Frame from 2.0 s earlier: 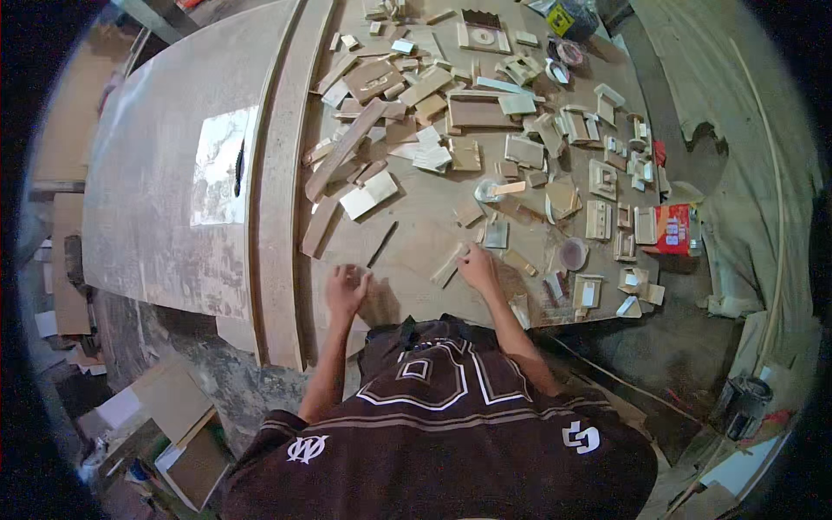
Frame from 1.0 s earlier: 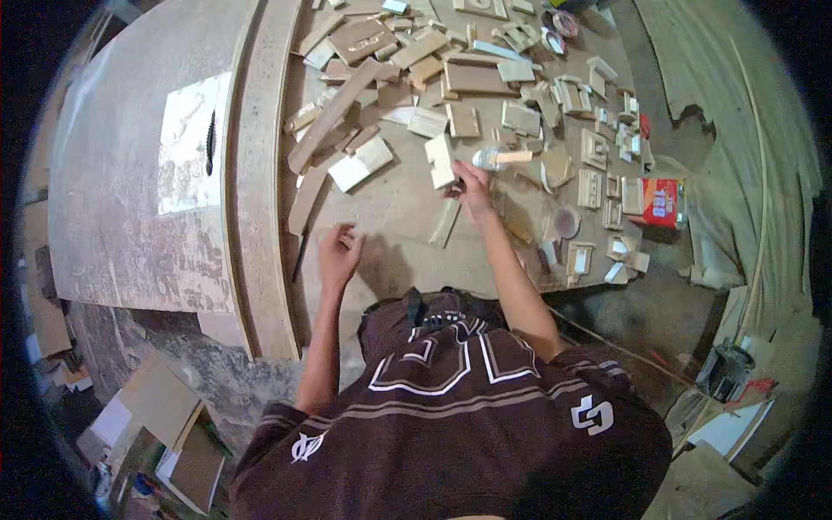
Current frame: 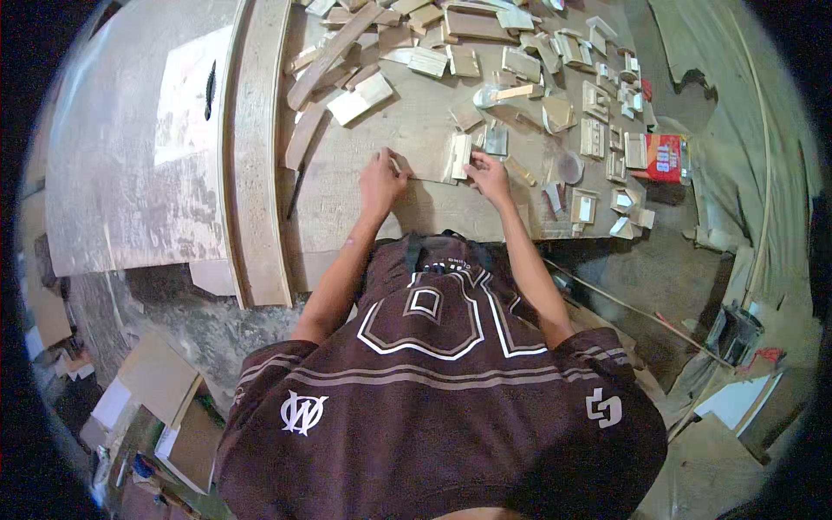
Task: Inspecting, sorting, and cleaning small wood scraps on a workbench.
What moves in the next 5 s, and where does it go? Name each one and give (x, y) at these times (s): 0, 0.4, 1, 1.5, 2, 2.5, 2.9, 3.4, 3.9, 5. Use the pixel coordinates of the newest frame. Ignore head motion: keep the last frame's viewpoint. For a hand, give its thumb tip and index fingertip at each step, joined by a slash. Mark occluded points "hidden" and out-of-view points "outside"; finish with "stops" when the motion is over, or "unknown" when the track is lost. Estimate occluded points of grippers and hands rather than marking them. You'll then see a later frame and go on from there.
notched wood block: (460, 156) (459, 135) (439, 130) (437, 131) (437, 130) (441, 124) (432, 140) (433, 137) (433, 128) (436, 141)
left hand: (408, 172)/(394, 159) (407, 172)/(395, 157) (409, 171)/(394, 159) (405, 171)/(396, 158) (403, 169)/(394, 158) (399, 172)/(390, 158) (402, 175)/(389, 160) (398, 172)/(388, 159) (416, 154)/(407, 127) (422, 140)/(408, 134)
right hand: (464, 166)/(469, 157) (463, 148)/(467, 134) (449, 135)/(448, 121) (453, 142)/(454, 124) (453, 142)/(454, 127) (451, 143)/(454, 131) (443, 151)/(449, 127) (443, 154)/(450, 129) (450, 139)/(448, 131) (448, 154)/(455, 129)

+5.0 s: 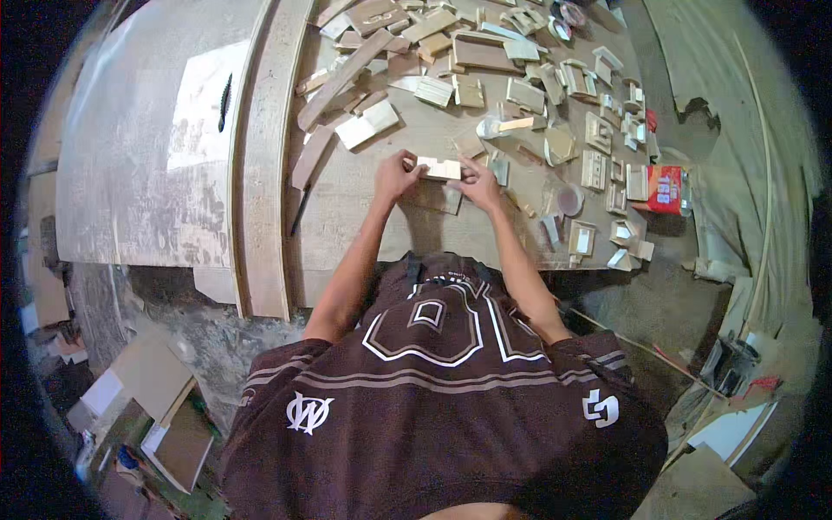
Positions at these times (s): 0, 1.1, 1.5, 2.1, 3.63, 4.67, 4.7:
notched wood block: (439, 169) (505, 184) stops
left hand: (426, 167)/(414, 161) (422, 192)/(407, 176) (397, 160)/(383, 148) (436, 53)/(423, 45) (449, 5)/outside outside outside
right hand: (451, 182)/(459, 158) (510, 202)/(508, 205) (475, 206)/(480, 203) (468, 212)/(469, 210) (464, 216)/(464, 220) (462, 208)/(462, 211) (462, 209)/(462, 211)

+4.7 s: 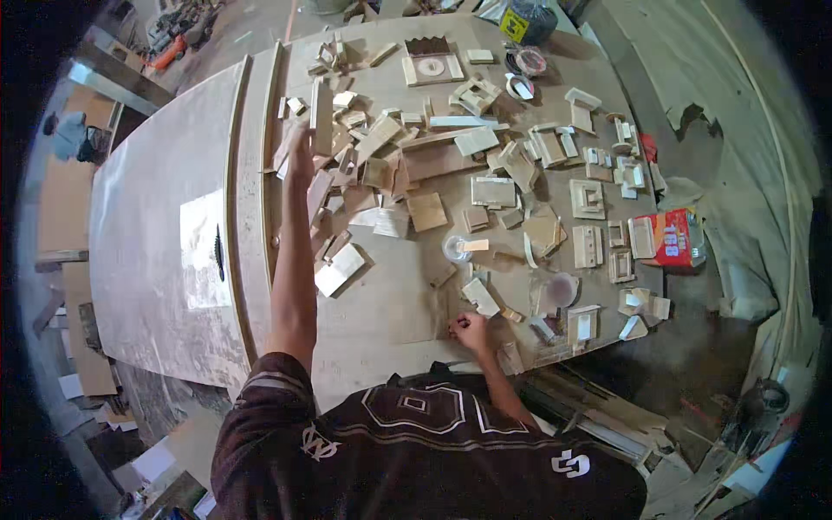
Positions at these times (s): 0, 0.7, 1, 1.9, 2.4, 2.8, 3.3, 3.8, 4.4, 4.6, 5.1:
long rectangular wood block: (321, 117) (389, 306) (406, 330) (403, 299) (389, 259) stops
small white-faced wood block: (345, 100) (345, 100) (345, 100) (345, 100) (345, 100) (345, 100) (345, 108) (328, 125) (382, 275) (413, 325) (406, 352)
left hand: (301, 131)/(312, 124) (364, 305)/(377, 304) (376, 316)/(394, 325) (376, 308)/(375, 299) (382, 284)/(368, 261) (393, 318)/(385, 293) (395, 317)/(387, 294) (396, 315)/(389, 292) (387, 316)/(386, 297) (390, 329)/(379, 308) (400, 361)/(389, 346)
right hand: (449, 321)/(451, 323) (439, 322)/(441, 304) (435, 311)/(434, 295) (434, 294)/(432, 290) (392, 228)/(390, 227) (350, 120)/(357, 114) (352, 114)/(352, 100) (354, 112)/(354, 109) (405, 274)/(405, 271) (426, 322)/(427, 320) (420, 336)/(420, 325)

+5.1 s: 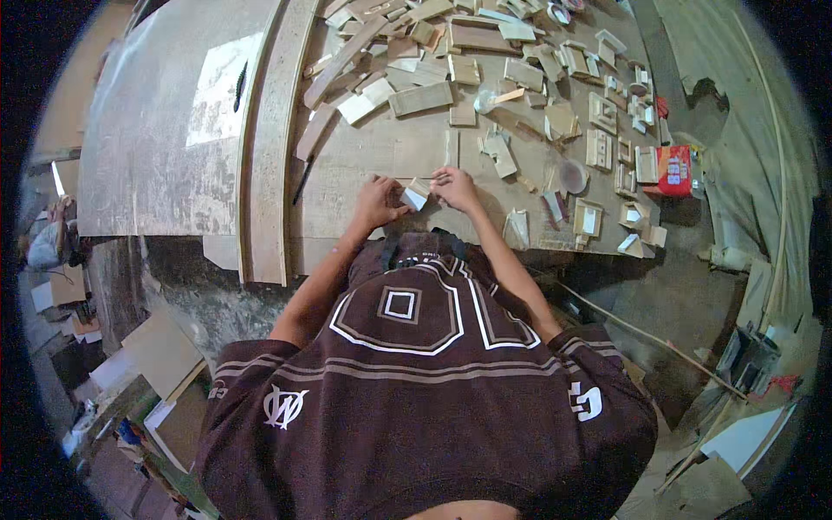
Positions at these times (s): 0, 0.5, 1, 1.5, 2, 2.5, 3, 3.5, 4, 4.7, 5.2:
thin square plywood panel: (428, 153) (428, 153) (428, 153) (428, 153) (424, 145) (436, 155) (436, 155) (418, 122) (421, 129) stops
small white-faced wood block: (415, 196) (422, 189) (426, 191) (421, 190) (423, 186) (460, 186) (466, 187) (466, 173) (471, 165) (471, 164) (462, 150)
left hand: (406, 208)/(398, 190) (403, 194)/(406, 178) (412, 199)/(399, 195) (412, 190)/(404, 191) (398, 163)/(391, 151) (419, 178)/(410, 152) (416, 174)/(416, 135) (385, 127)/(389, 107) (435, 67)/(431, 54) (449, 52)/(435, 46) (428, 123)/(426, 99)
right hand: (430, 187)/(432, 177) (436, 202)/(439, 181) (442, 187)/(439, 174) (431, 194)/(436, 181) (426, 201)/(433, 179) (450, 200)/(473, 197) (463, 199)/(480, 187) (463, 189)/(480, 175) (466, 183)/(477, 168) (462, 189)/(476, 169) (459, 173)/(469, 151)

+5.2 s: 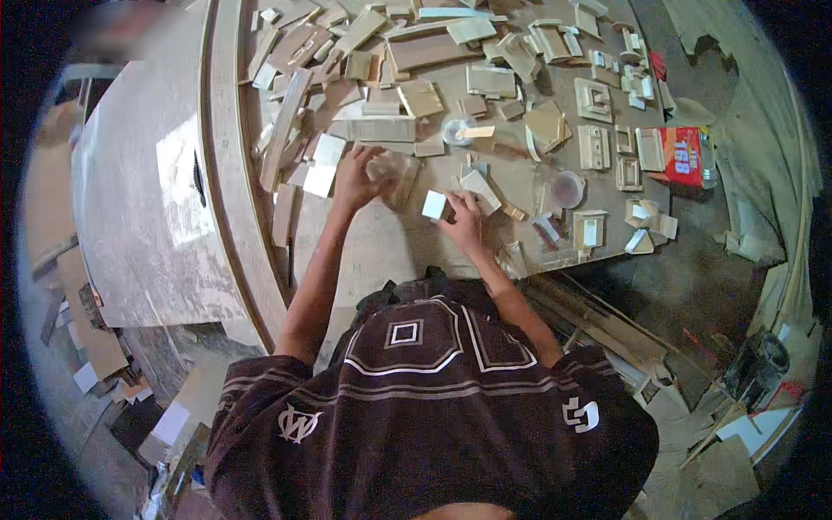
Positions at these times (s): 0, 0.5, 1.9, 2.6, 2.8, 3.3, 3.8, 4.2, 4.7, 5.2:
thin square plywood panel: (391, 178) (390, 182) (380, 198) (382, 191) stops
small white-faced wood block: (435, 205) (418, 190) (453, 215) (415, 228) (400, 215) (425, 222) (418, 235) (418, 231) (421, 233) (427, 233)
pale stepped wood block: (324, 165) (324, 165) (324, 165) (321, 157) (324, 166) (372, 242) (389, 241) stops
left hand: (394, 176)/(384, 149) (373, 199)/(357, 168) (350, 206)/(350, 201) (325, 182)/(305, 159) (330, 187)/(306, 169) (362, 261)/(357, 234) (376, 256)/(375, 234) (376, 251)/(376, 233) (380, 250)/(379, 230) (385, 254)/(382, 233)
right hand: (441, 217)/(447, 191) (422, 205)/(424, 175) (447, 227)/(461, 202) (415, 246)/(421, 222) (399, 236)/(403, 209) (425, 237)/(430, 209) (421, 251)/(419, 222) (421, 247)/(423, 217) (422, 248)/(425, 217) (428, 220)/(443, 238)

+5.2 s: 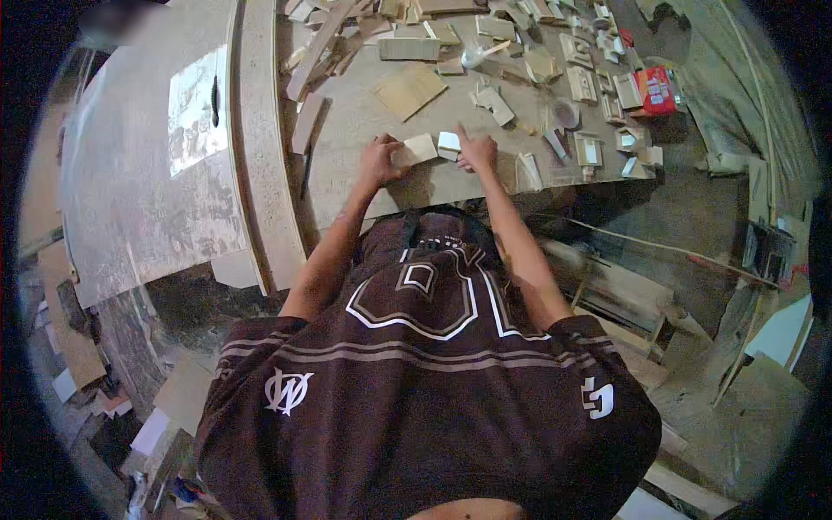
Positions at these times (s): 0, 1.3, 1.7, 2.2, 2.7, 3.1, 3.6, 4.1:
small white-faced wood block: (449, 144) (450, 147) (450, 148) (449, 150) (450, 135) (461, 119) (470, 116) (470, 114)
pale stepped wood block: (412, 152) (422, 148) (422, 143) (423, 142) (423, 131) (437, 124) (449, 128) (449, 131)
left hand: (406, 167)/(404, 147) (411, 161)/(412, 139) (406, 154)/(409, 134) (410, 151)/(409, 135) (408, 142)/(405, 133) (423, 137)/(418, 139) (440, 147)/(435, 143) (440, 150)/(435, 146)
right hand: (451, 128)/(463, 151) (450, 158)/(453, 138) (445, 164)/(451, 138) (443, 163)/(448, 139) (449, 132)/(450, 135) (463, 104)/(461, 118) (476, 102)/(468, 117) (474, 114)/(465, 119)

